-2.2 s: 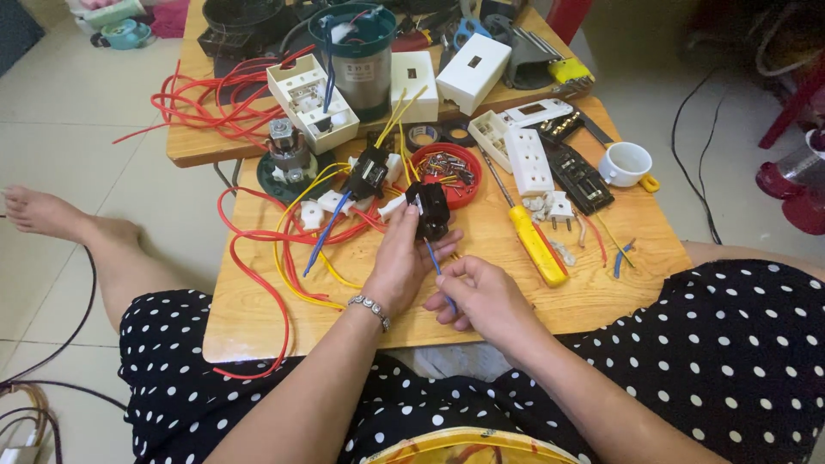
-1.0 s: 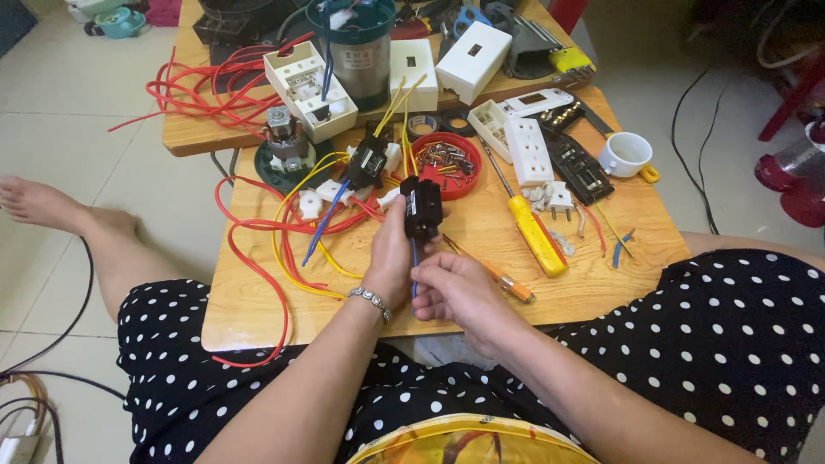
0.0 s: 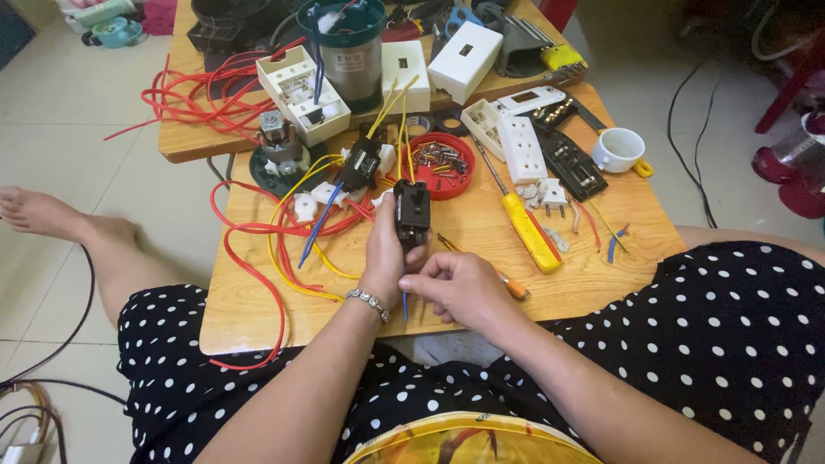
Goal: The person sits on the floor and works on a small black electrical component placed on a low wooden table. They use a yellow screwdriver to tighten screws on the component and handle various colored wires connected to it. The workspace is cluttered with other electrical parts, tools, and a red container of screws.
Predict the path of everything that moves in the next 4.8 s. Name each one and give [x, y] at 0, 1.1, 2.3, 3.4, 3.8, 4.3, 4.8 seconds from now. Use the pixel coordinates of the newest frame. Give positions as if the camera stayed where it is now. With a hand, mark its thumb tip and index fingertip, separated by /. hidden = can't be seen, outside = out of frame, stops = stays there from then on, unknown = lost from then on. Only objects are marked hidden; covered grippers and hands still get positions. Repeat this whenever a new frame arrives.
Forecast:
black circuit breaker with yellow wires: [412, 211] [413, 210] [430, 219] [423, 226] [425, 227] stops
small orange tester screwdriver: [505, 281] [470, 240] [476, 253] [459, 264] stops
short blue wire: [405, 290] [372, 282] hidden hidden hidden hidden hidden
left hand: [380, 180]/[426, 226] [407, 184]/[416, 205] [418, 200]/[424, 196] [410, 212]/[422, 199] [414, 215]/[422, 200] stops
right hand: [406, 288]/[422, 291] [473, 253]/[465, 242] [475, 271]/[479, 252] [478, 272]/[472, 277] [477, 278]/[474, 269] [473, 282]/[472, 269] [477, 273]/[471, 278]

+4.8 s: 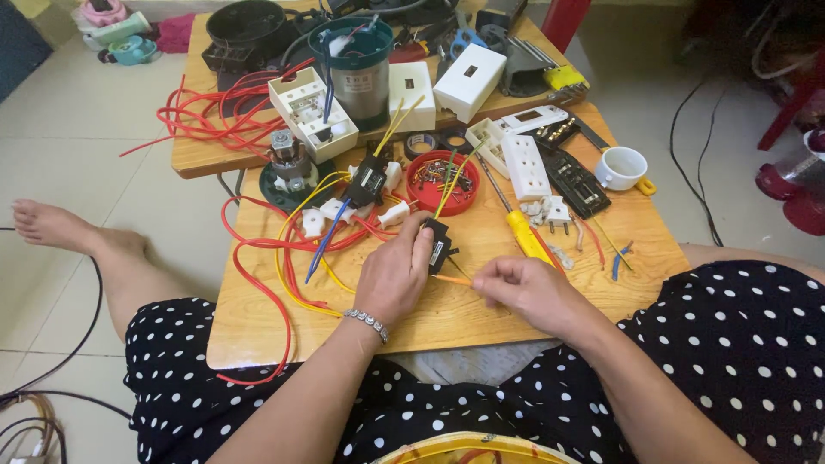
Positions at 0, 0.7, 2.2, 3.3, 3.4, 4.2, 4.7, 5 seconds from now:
right hand: [482, 290]/[476, 295] [478, 295]/[473, 286] [472, 273]/[472, 288] [473, 291]/[466, 284] [471, 288]/[460, 285] [472, 279]/[473, 291] [472, 287]/[463, 285] [468, 282]/[463, 285]

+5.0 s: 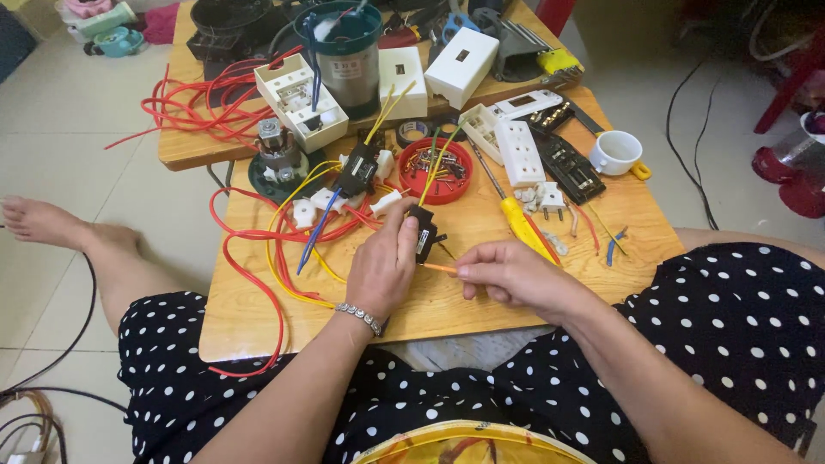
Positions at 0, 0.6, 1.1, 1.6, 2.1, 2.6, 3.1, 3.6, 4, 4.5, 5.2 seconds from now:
black circuit breaker with yellow wires: [421, 233] [423, 238] [402, 211] [413, 207] [395, 213] [393, 212] [382, 213] [387, 213] [385, 212] [391, 219] [381, 217]
small orange tester screwdriver: [458, 271] [463, 280] [461, 242] [437, 256] [441, 253] [443, 251] [453, 246] [440, 250] [471, 237] [478, 255] [478, 255]
large yellow and red screwdriver: [513, 213] [513, 213] [513, 213] [513, 213] [513, 213] [513, 213] [513, 213] [513, 213] [513, 213] [506, 214] [533, 273]
short blue wire: hidden hidden [419, 280] [428, 287] [386, 282] [381, 284] [376, 286] [377, 286] [377, 283] [359, 305] [348, 297]
left hand: [409, 220]/[419, 205] [412, 225]/[422, 208] [373, 192]/[395, 201] [382, 188]/[407, 207] [365, 191]/[401, 216] [365, 189]/[397, 214] [354, 186]/[389, 210] [360, 190]/[397, 217] [355, 189]/[395, 213] [374, 196]/[394, 218] [357, 196]/[383, 217]
right hand: [461, 272]/[456, 275] [458, 270]/[464, 280] [446, 256]/[447, 267] [413, 272]/[426, 285] [453, 270]/[440, 248] [458, 268]/[445, 251] [466, 261]/[454, 246] [454, 264]/[441, 250] [480, 252]/[473, 238] [495, 225]/[517, 204] [549, 289]/[537, 270]

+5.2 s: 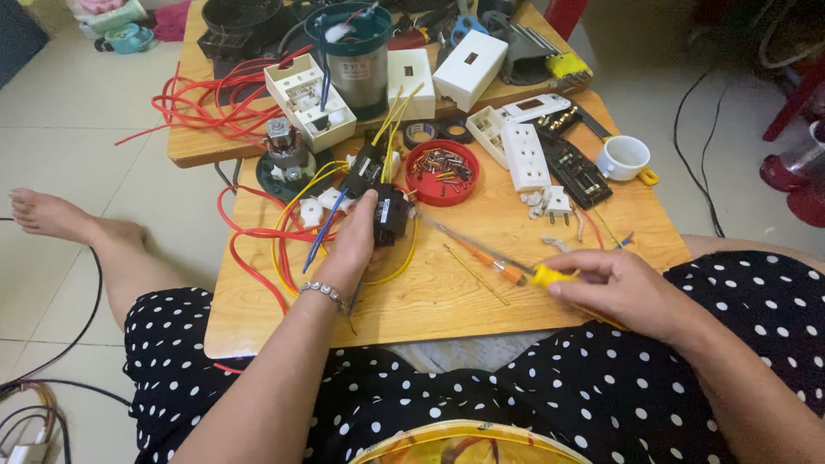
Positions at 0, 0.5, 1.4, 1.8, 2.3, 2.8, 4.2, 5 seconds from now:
black circuit breaker with yellow wires: [389, 215] [399, 219] [412, 224] [412, 223] [411, 224] [414, 225] [416, 228] [422, 226]
large yellow and red screwdriver: [541, 275] [525, 288] [538, 286] [537, 294] [543, 286] [542, 292] stops
left hand: [367, 193]/[392, 215] [378, 197]/[401, 215] [402, 207]/[403, 225] [405, 210]/[406, 215] [406, 212]/[402, 223] [406, 213]/[404, 221] [409, 214]/[406, 219] [414, 211]/[414, 216]
right hand: [557, 292]/[545, 272] [537, 303]/[529, 288] [554, 299]/[549, 281] [569, 325]/[560, 298] [573, 295]/[559, 289] [573, 311]/[561, 298] [566, 296]/[555, 303] [567, 314]/[551, 294]

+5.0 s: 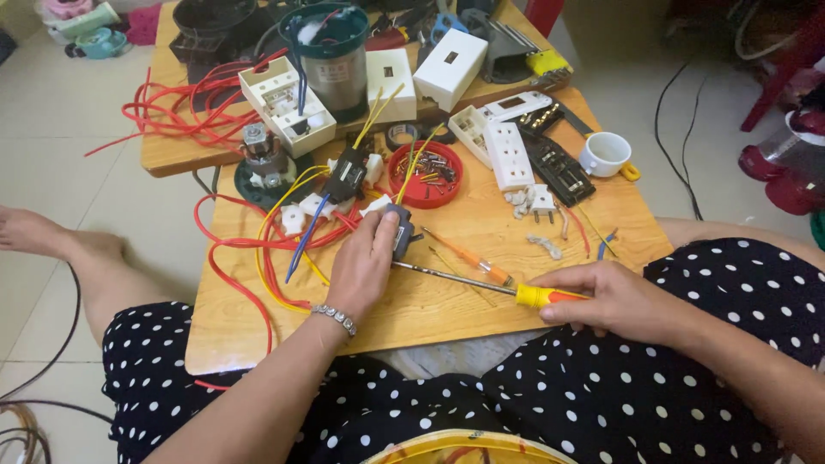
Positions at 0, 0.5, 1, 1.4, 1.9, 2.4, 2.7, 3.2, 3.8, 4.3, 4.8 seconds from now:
black circuit breaker with yellow wires: [400, 232] [390, 235] [363, 218] [370, 216] [392, 210] [394, 211] [395, 209] [392, 213] [375, 209] [369, 211] [379, 217]
large yellow and red screwdriver: [525, 295] [546, 285] [488, 217] [505, 224] [498, 232] [498, 232] [498, 232] [498, 232] [508, 220] [519, 285] [512, 282]
short blue wire: hidden hidden [366, 295] [370, 289] [411, 277] [413, 279] [411, 281] [411, 288] [371, 289] [346, 295] [339, 304]
left hand: [390, 218]/[392, 222] [382, 220]/[381, 227] [327, 192]/[374, 213] [347, 193]/[397, 203] [356, 195]/[404, 201] [358, 197]/[402, 212] [358, 198]/[406, 216] [357, 194]/[402, 218] [346, 187]/[379, 217] [342, 191]/[366, 208] [357, 198]/[368, 216]
right hand: [547, 315]/[531, 295] [569, 306]/[550, 287] [484, 236]/[500, 225] [502, 241]/[518, 226] [412, 258]/[417, 275] [402, 264]/[404, 274] [401, 261]/[399, 273] [401, 265]/[407, 278] [507, 243]/[521, 221] [548, 305]/[528, 279] [545, 300]/[525, 278]

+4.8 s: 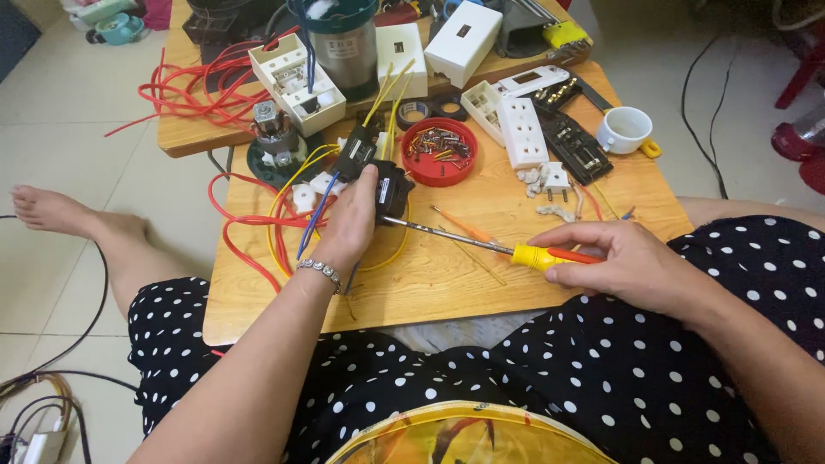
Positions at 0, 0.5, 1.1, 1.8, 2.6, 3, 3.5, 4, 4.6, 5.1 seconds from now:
black circuit breaker with yellow wires: [391, 192] [403, 196] [403, 193] [408, 195] [399, 191] [366, 171] [410, 200] [404, 199] [420, 197] [419, 192]
large yellow and red screwdriver: [522, 254] [530, 258] [528, 260] [533, 265] [532, 254] [581, 184] [550, 195] [523, 195] [512, 209] [512, 209]
short blue wire: [351, 277] hidden hidden hidden hidden [377, 247] [417, 268] [413, 266] [423, 248] [433, 232]
left hand: [368, 172]/[380, 192] [393, 173]/[393, 199] [397, 162]/[397, 198] [401, 176]/[397, 200] [393, 174]/[383, 194] [332, 145]/[386, 163] [391, 170]/[415, 195] [371, 178]/[411, 193] [401, 177]/[418, 187] [393, 170]/[421, 179]
right hand: [557, 273]/[537, 253] [562, 274]/[543, 252] [552, 291]/[539, 257] [559, 285]/[541, 270] [567, 246]/[557, 272] [599, 199]/[585, 195] [551, 223]/[569, 202] [528, 222]/[540, 197] [426, 242]/[440, 247] [431, 249]/[438, 255]

